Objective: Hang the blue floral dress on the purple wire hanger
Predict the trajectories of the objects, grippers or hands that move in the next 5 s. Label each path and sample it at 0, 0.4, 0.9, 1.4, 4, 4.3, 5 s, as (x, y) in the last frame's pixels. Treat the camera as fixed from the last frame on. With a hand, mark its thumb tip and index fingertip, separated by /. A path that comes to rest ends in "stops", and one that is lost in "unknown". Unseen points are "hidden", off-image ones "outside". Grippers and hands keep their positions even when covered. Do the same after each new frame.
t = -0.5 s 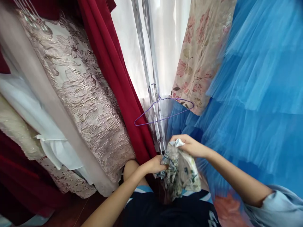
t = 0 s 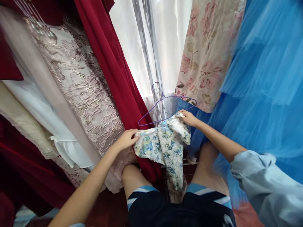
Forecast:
blue floral dress: (167, 146) (161, 144) (173, 138) (182, 137) (155, 150) (156, 145) (158, 143)
purple wire hanger: (167, 107) (167, 110) (172, 104) (174, 103) hidden (156, 110) (156, 110)
left hand: (140, 137)/(139, 138) (138, 116)/(142, 116) (143, 115)/(148, 116) (145, 117)/(147, 118) unknown
right hand: (178, 117)/(178, 120) (176, 124)/(178, 126) (196, 108)/(193, 108) (207, 101)/(205, 105) (177, 161)/(174, 156) (165, 150)/(165, 149) (166, 147)/(166, 149)

